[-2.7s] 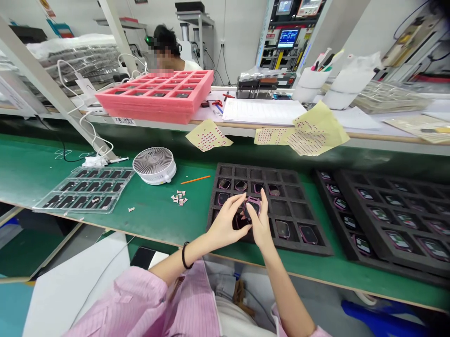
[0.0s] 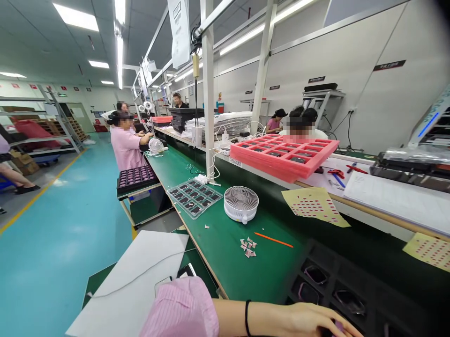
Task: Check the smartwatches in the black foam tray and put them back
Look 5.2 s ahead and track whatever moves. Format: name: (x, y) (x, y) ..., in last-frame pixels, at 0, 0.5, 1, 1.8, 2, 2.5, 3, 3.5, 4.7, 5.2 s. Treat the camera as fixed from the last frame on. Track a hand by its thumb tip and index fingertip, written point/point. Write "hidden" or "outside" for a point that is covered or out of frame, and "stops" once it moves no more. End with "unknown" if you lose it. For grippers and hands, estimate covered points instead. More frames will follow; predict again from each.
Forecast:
stack of purple smartwatches: hidden hidden hidden hidden hidden hidden hidden (348, 312) (320, 292) (325, 296)

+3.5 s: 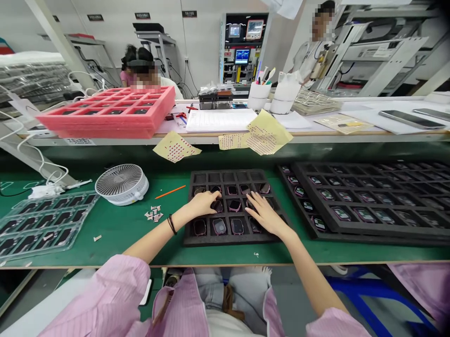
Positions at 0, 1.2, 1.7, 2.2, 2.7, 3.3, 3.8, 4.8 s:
stack of purple smartwatches: (215, 203) (203, 206) (202, 208) (201, 219) (214, 218) (217, 218) (220, 223) (203, 226)
left hand: (214, 211)/(220, 200) (202, 212)/(211, 198) (203, 217)/(208, 205) (208, 228)/(209, 214) (213, 215)/(219, 209) (215, 213)/(220, 211) (220, 215)/(223, 216) (202, 232)/(207, 221)
right hand: (245, 210)/(244, 195) (232, 218)/(229, 204) (236, 215)/(235, 196) (239, 216)/(233, 203) (223, 225)/(217, 215) (218, 229)/(220, 214) (221, 224)/(219, 210) (217, 233)/(213, 218)

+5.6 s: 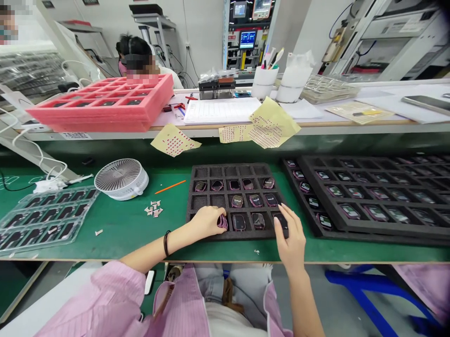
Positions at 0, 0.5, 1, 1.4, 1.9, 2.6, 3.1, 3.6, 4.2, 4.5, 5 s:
stack of purple smartwatches: (222, 222) (220, 224) (206, 216) (208, 215) (216, 214) (217, 218) (215, 229) (208, 223) (211, 220) (211, 224) (205, 229)
small silver watch part: hidden hidden (154, 210) (154, 211) (203, 202) (207, 207) hidden hidden hidden hidden hidden
small silver watch part: hidden hidden hidden hidden hidden hidden hidden (154, 208) (165, 208) (196, 228) (197, 234)
left hand: (224, 228)/(225, 216) (214, 226)/(228, 209) (158, 213)/(158, 212) (162, 206)/(165, 207) (202, 208)/(204, 202) (207, 210)/(210, 208) (202, 220)/(214, 214) (164, 208)/(164, 206) (167, 210)/(172, 208) (193, 227)/(199, 228) (195, 234)/(202, 239)
right hand: (276, 220)/(277, 205) (208, 224)/(209, 206) (206, 208)/(200, 202) (209, 207)/(203, 201) (220, 212)/(219, 195) (217, 219)/(220, 202) (216, 230)/(215, 208) (208, 217)/(210, 199) (213, 211)/(209, 197) (211, 211)/(198, 205) (205, 217)/(198, 222)

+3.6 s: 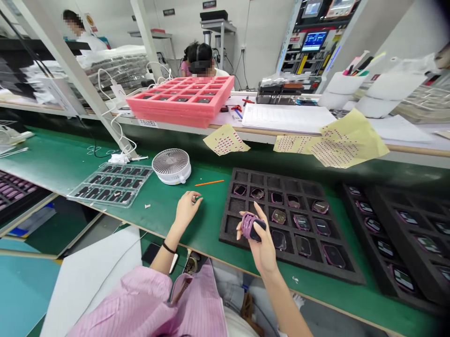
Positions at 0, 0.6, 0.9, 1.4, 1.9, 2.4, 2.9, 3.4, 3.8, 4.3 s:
stack of purple smartwatches: (252, 227) (255, 225) (255, 230) (251, 233) (249, 239) (234, 246) (247, 235) (258, 231) (268, 228) (270, 228)
small silver watch part: (195, 198) (205, 200) (244, 229) (243, 235) hidden hidden hidden hidden hidden hidden
small silver watch part: hidden hidden hidden hidden hidden hidden (193, 196) (212, 196) (262, 216) (263, 217)
left hand: (203, 200)/(204, 198) (206, 202)/(210, 202) (242, 228)/(246, 231) (241, 235)/(246, 242) (242, 244)/(240, 239) (219, 216)/(218, 209) (198, 196)/(196, 196) (215, 197)/(213, 196) (262, 219)/(264, 214) (261, 219)/(265, 213)
right hand: (254, 222)/(256, 204) (260, 218)/(254, 202) (258, 217)/(243, 207) (252, 221)/(243, 224) (247, 228)/(238, 231) (238, 233)/(223, 220) (251, 226)/(238, 211) (261, 223)/(255, 204) (270, 224)/(279, 205) (269, 228)/(285, 210)

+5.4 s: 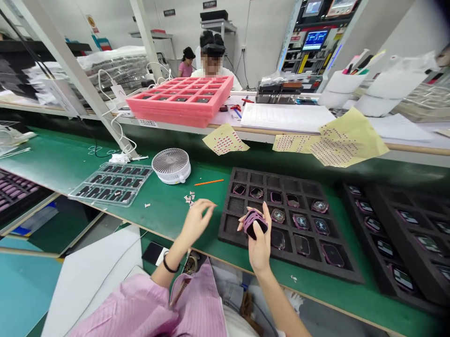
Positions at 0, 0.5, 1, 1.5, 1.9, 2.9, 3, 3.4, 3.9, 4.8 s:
stack of purple smartwatches: (255, 224) (256, 224) (256, 224) (258, 223) (264, 221) (264, 221) (260, 220) (263, 228) (288, 229) (346, 246)
small silver watch part: hidden (191, 207) (200, 210) (252, 212) (258, 214) hidden hidden hidden hidden hidden
left hand: (212, 209)/(217, 210) (193, 211)/(193, 211) (203, 210)/(202, 210) (252, 215)/(251, 214) (255, 218)/(259, 220) (260, 223)/(272, 213) (263, 227)/(270, 211) (273, 242)/(277, 221) (270, 230)/(262, 209) (305, 195)/(326, 198)
right hand: (256, 221)/(265, 204) (258, 220)/(265, 204) (258, 221)/(266, 204) (259, 221)/(268, 205) (264, 220)/(276, 206) (257, 221)/(278, 198) (262, 221)/(275, 197) (262, 229)/(258, 219) (281, 228)/(277, 215) (344, 241)/(342, 231)

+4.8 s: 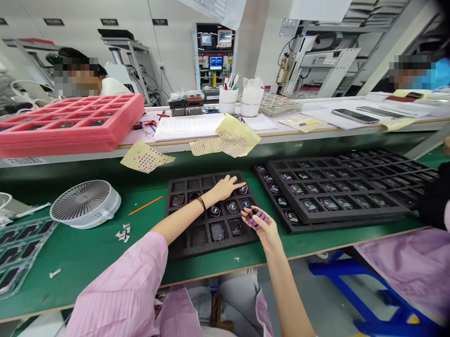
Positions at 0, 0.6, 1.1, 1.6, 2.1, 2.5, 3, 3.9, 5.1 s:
stack of purple smartwatches: (257, 218) (260, 219) (262, 220) (261, 220) (261, 219) (261, 220) (261, 218) (199, 219) (186, 237)
left hand: (231, 188)/(244, 185) (231, 194)/(247, 197) (230, 203)/(246, 205) (218, 206)/(233, 207) (201, 212)/(217, 211) (225, 192)/(239, 187) (232, 192)/(245, 192) (182, 218)/(183, 199) (197, 250)/(190, 230)
right hand: (254, 215)/(253, 208) (258, 216)/(256, 208) (260, 216)/(258, 208) (259, 217)/(258, 208) (259, 217)/(257, 209) (259, 217)/(258, 209) (260, 216)/(258, 208) (193, 221)/(194, 210) (191, 211)/(189, 204)

